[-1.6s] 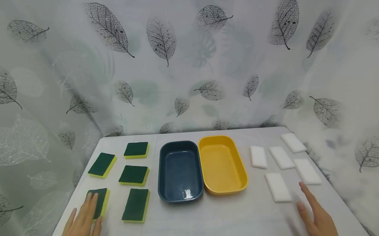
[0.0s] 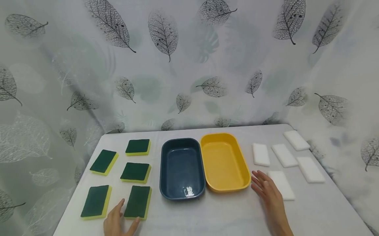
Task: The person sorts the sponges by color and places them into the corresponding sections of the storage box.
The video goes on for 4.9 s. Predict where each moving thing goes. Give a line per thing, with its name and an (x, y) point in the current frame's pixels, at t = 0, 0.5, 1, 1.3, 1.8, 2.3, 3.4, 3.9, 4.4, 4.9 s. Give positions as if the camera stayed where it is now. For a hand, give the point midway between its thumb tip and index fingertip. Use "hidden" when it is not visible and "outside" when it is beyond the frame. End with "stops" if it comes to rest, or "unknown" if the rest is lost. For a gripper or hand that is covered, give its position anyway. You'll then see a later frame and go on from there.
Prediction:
green and yellow sponge: (138, 203) (138, 203) (139, 202) (139, 202) (136, 200) (143, 194) (188, 180) (204, 173) (217, 168) (226, 166)
left hand: (132, 210) (139, 209) (139, 210) (138, 209) (134, 207) (140, 200) (183, 184) (198, 177) (211, 171) (220, 167)
right hand: (262, 176) (254, 173) (251, 173) stops

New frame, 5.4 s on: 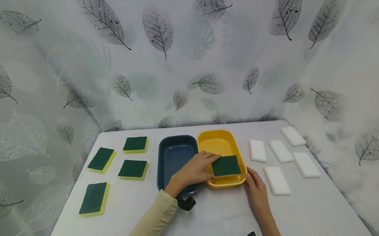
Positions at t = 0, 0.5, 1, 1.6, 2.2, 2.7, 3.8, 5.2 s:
left hand: (221, 167) (223, 170) (223, 173) (223, 173) (223, 172) (220, 167) (185, 154) (137, 157)

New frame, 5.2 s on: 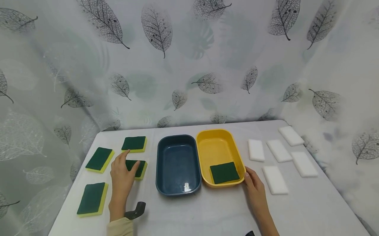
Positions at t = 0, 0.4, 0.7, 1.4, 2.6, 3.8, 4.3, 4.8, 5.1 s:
green and yellow sponge: (132, 169) (132, 169) (132, 169) (132, 169) (133, 169) (135, 160) (145, 156) (162, 151) (172, 150)
left hand: (136, 157) (130, 163) (128, 166) (128, 168) (123, 165) (124, 159) (134, 153) (152, 147) (163, 147)

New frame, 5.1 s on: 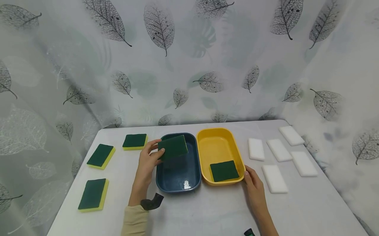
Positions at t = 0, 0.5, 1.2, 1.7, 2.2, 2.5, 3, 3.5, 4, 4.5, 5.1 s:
green and yellow sponge: (173, 147) (189, 146) (207, 146) (214, 144) (218, 146) (220, 150) (221, 152) stops
left hand: (164, 144) (180, 144) (199, 140) (207, 138) (212, 139) (214, 142) (214, 145) (214, 147) (217, 150) (219, 151) (219, 154)

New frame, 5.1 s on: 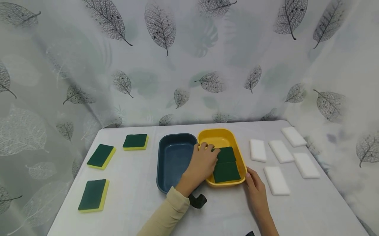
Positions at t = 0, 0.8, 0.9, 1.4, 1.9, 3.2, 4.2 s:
left hand: (220, 155) (190, 140) (185, 137) (163, 132) (146, 131) (133, 141) (133, 142)

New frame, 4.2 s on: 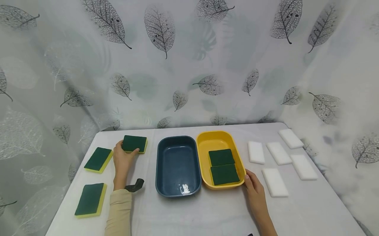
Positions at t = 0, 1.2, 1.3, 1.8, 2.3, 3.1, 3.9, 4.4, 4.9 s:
green and yellow sponge: (134, 144) (135, 144) (135, 143) (136, 138) (138, 136) (151, 133) (178, 133) (191, 134) (202, 135)
left hand: (131, 145) (126, 143) (127, 143) (127, 141) (132, 138) (143, 136) (169, 132) (183, 133) (195, 133)

